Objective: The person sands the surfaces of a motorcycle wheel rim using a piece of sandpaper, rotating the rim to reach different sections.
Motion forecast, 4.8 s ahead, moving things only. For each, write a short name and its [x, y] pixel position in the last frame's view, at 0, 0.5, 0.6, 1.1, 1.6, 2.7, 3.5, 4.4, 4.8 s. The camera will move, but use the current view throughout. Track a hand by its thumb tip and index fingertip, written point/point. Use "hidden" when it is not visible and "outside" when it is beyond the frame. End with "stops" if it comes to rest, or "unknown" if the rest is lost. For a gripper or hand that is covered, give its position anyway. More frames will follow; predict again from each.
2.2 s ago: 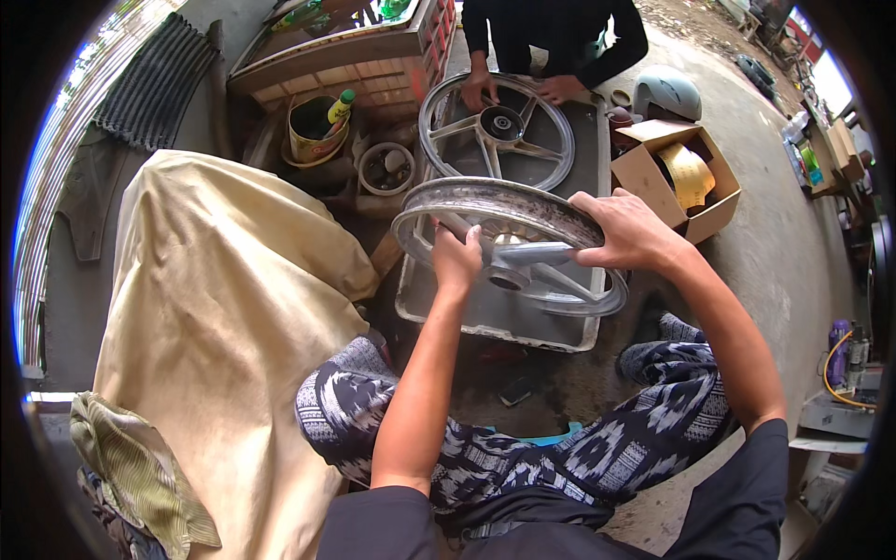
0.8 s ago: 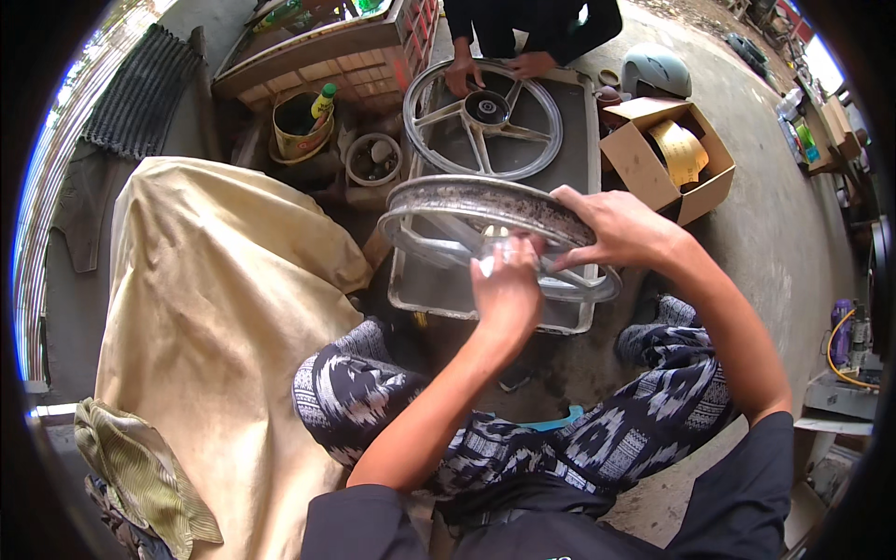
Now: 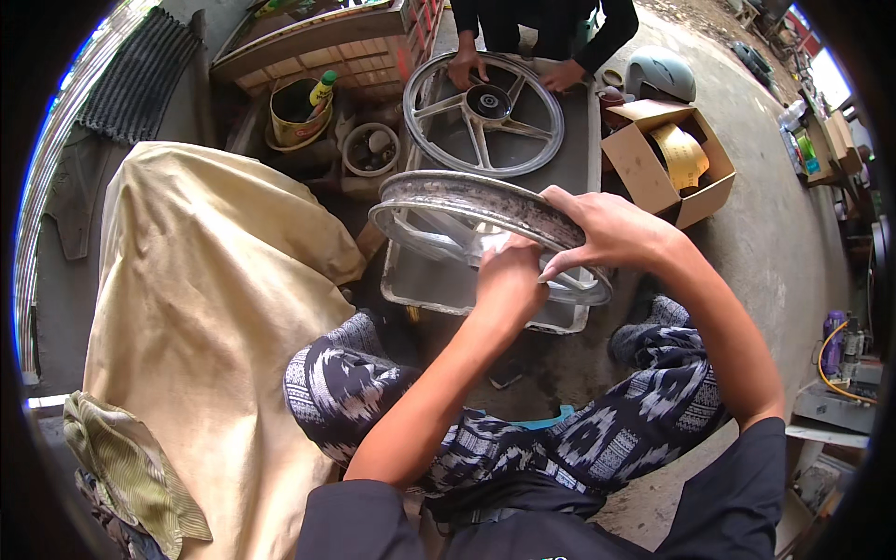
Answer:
small piece of sandpaper: [493, 244] [506, 243] [505, 235] [513, 244] [498, 258] [499, 238] [502, 235] [512, 237] [527, 246]
left hand: [542, 270]/[540, 252] [539, 267]/[547, 232] [528, 263]/[538, 225] [547, 265]/[555, 239] [542, 268]/[548, 243] [520, 262]/[518, 234] [509, 261]/[507, 235] [519, 263]/[526, 232] [524, 266]/[529, 237]
right hand: [551, 277]/[552, 203] [565, 231]/[559, 183] [563, 228]/[556, 178] [558, 237]/[556, 194] [554, 242]/[551, 194] [557, 245]/[546, 183] [547, 243]/[539, 186] [569, 245]/[559, 188] [565, 248]/[557, 191]

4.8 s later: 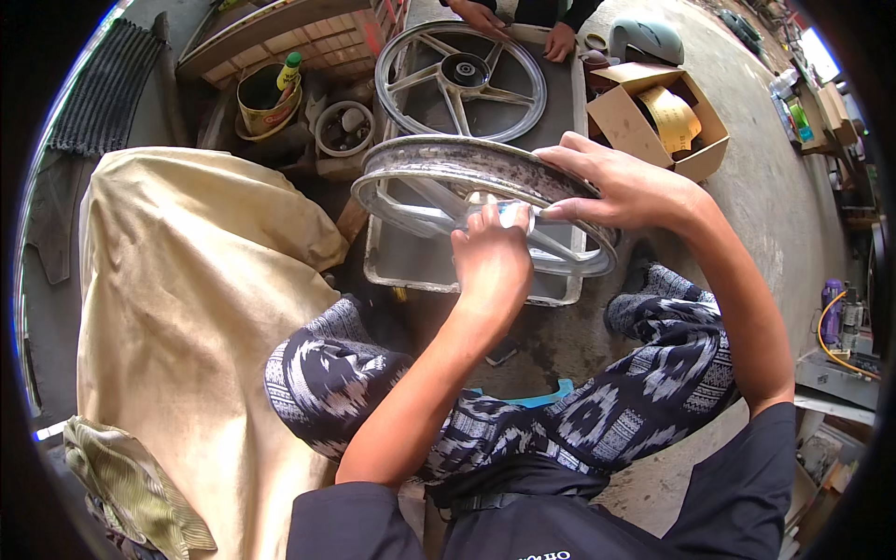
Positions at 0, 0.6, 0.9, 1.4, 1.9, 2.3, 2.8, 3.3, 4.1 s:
small piece of sandpaper: [512, 216] [495, 207] [487, 204] [473, 200] [464, 193] [481, 200] [482, 216] [475, 213] [467, 213]
left hand: [510, 237]/[514, 206] [502, 228]/[503, 200] [494, 225]/[486, 207] [475, 219]/[473, 204] [474, 217]/[473, 191] [490, 222]/[491, 202] [493, 242]/[494, 208] [487, 233]/[481, 204] [480, 232]/[472, 209]
right hand: [553, 216]/[541, 155] [556, 209]/[544, 149] [555, 216]/[542, 156] [553, 211]/[541, 148] [555, 210]/[546, 149] [551, 217]/[543, 153] [543, 213]/[541, 154] [520, 210]/[526, 156] [506, 214]/[507, 157]

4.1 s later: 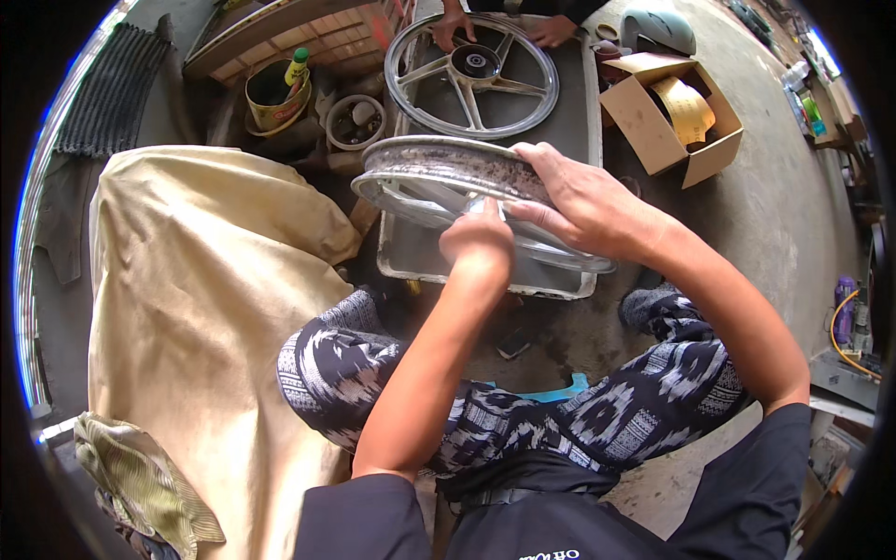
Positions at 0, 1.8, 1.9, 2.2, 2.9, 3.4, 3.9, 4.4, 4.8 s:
silver motorcycle wheel rim: [479, 202] [473, 206] [474, 204] [476, 201] [476, 201] [478, 198] [479, 196] [479, 199] [493, 186]
small piece of sandpaper: [480, 207] [512, 209] [517, 210] [528, 208] [505, 198] [487, 207] [479, 205] [469, 207] [471, 203]
left hand: [493, 226]/[485, 204] [518, 238]/[517, 216] [520, 243]/[520, 220] [530, 240]/[530, 226] [512, 234]/[520, 194] [494, 231]/[483, 192] [494, 225]/[478, 194] [488, 224]/[472, 206] [494, 229]/[476, 190]
right hand: [518, 208]/[519, 151] [522, 188]/[515, 146] [523, 187]/[516, 145] [525, 177]/[518, 137] [527, 181]/[520, 136] [521, 202]/[523, 132] [524, 210]/[514, 140] [517, 214]/[512, 145] [515, 206]/[515, 140]

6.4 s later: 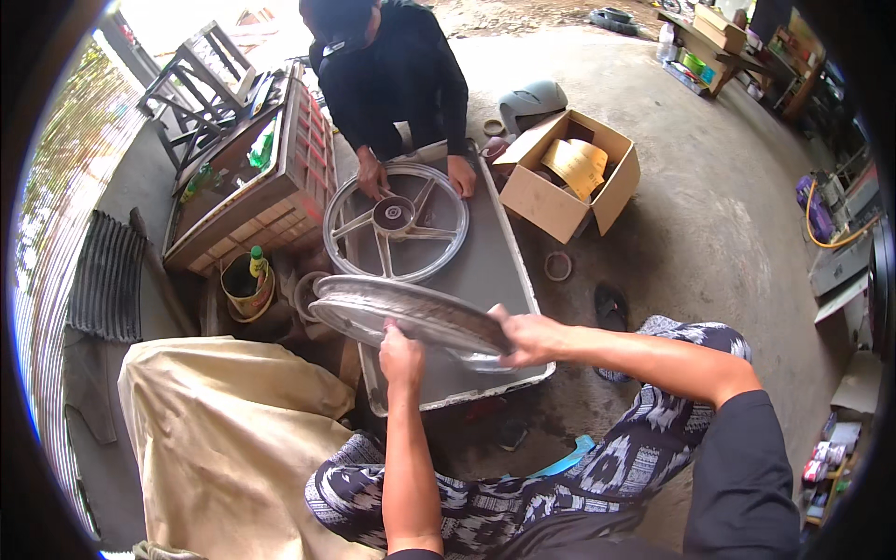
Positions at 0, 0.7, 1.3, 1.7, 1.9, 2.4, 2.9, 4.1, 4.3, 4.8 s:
silver motorcycle wheel rim: [413, 322] [385, 331] [413, 338] [408, 340] [409, 339] [422, 332] [426, 324] [435, 320] [436, 324] [425, 327]
small piece of sandpaper: hidden hidden [405, 326] [402, 328] [397, 317] [412, 378] [419, 377] [401, 302] [417, 313] [419, 323]
left hand: [405, 337]/[396, 325] [417, 330]/[402, 318] [423, 321]/[392, 311] [424, 322]/[388, 309] [407, 310]/[381, 294] [396, 373]/[401, 362] [407, 373]/[410, 367] [403, 320]/[406, 307] [421, 331]/[423, 317] [412, 349]/[410, 324]
right hand: [501, 363]/[493, 314] [394, 357]/[398, 302] [432, 337]/[435, 296] [424, 333]/[426, 296] [423, 324]/[423, 290] [430, 316]/[433, 284] [433, 305]/[436, 277] [421, 301]/[432, 265] [426, 313]/[436, 274] [411, 316]/[419, 279]

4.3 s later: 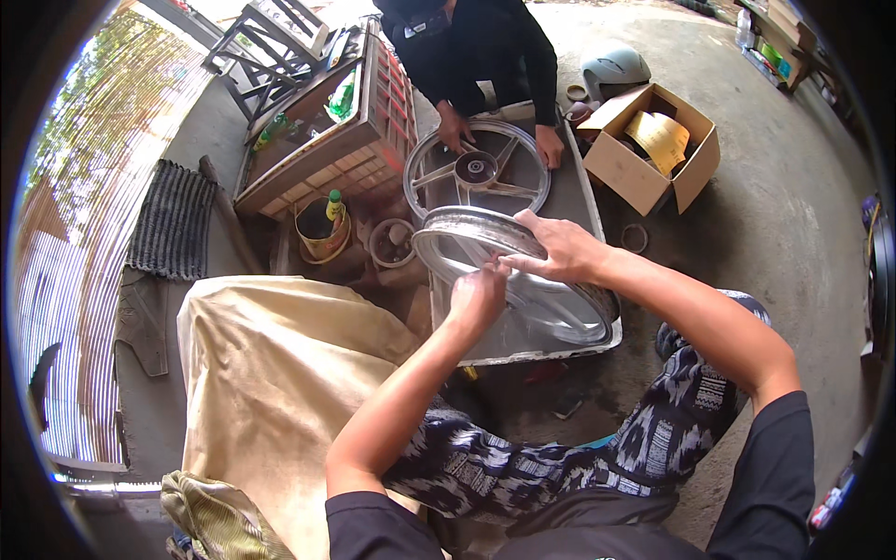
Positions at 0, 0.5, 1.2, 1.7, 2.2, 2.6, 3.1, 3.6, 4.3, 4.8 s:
silver motorcycle wheel rim: [514, 276] [503, 277] [516, 271] [514, 273] [508, 273] [502, 281] [499, 278] [494, 281] [500, 277] [501, 279]
small piece of sandpaper: [493, 266] [493, 277] [493, 266] [491, 272] [491, 283] [452, 276] [452, 280] [460, 276] [477, 272] [483, 271]
left hand: [495, 284]/[499, 271] [483, 301]/[484, 276] [487, 287]/[489, 249] [480, 284]/[481, 255] [478, 292]/[474, 261] [459, 275]/[453, 279] [450, 289]/[444, 263] [455, 289]/[451, 273] [457, 287]/[459, 258] [471, 287]/[464, 255]
right hand: [506, 264]/[517, 227] [490, 265]/[500, 231] [516, 258]/[523, 220] [510, 266]/[518, 228] [498, 271]/[505, 232] [489, 276]/[496, 236] [495, 272]/[495, 232] [493, 273]/[496, 229] [505, 257]/[511, 220] [506, 261]/[515, 223]

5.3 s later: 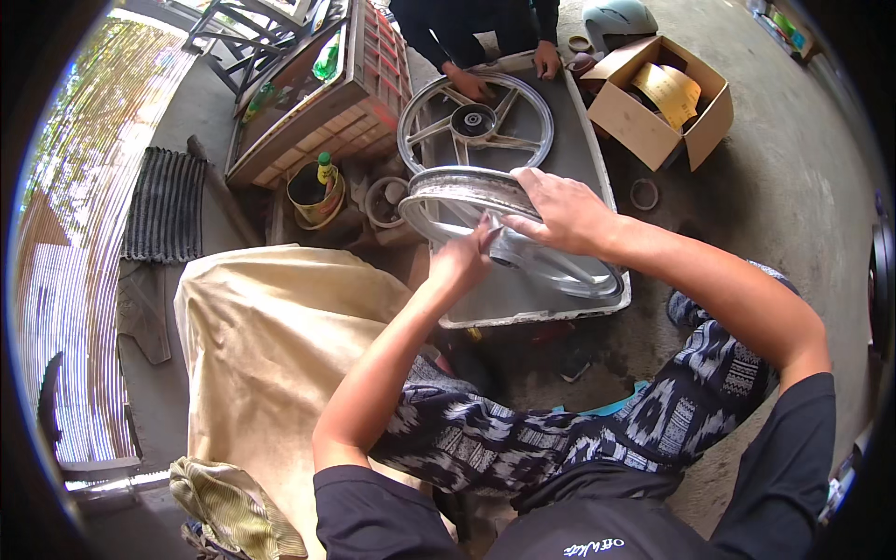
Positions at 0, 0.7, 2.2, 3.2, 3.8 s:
small piece of sandpaper: [489, 234] [505, 234] [500, 243] stops
left hand: [488, 244]/[487, 221] [502, 257]/[508, 232] [503, 266]/[500, 254] [504, 269]/[501, 247] [502, 265]/[497, 241]

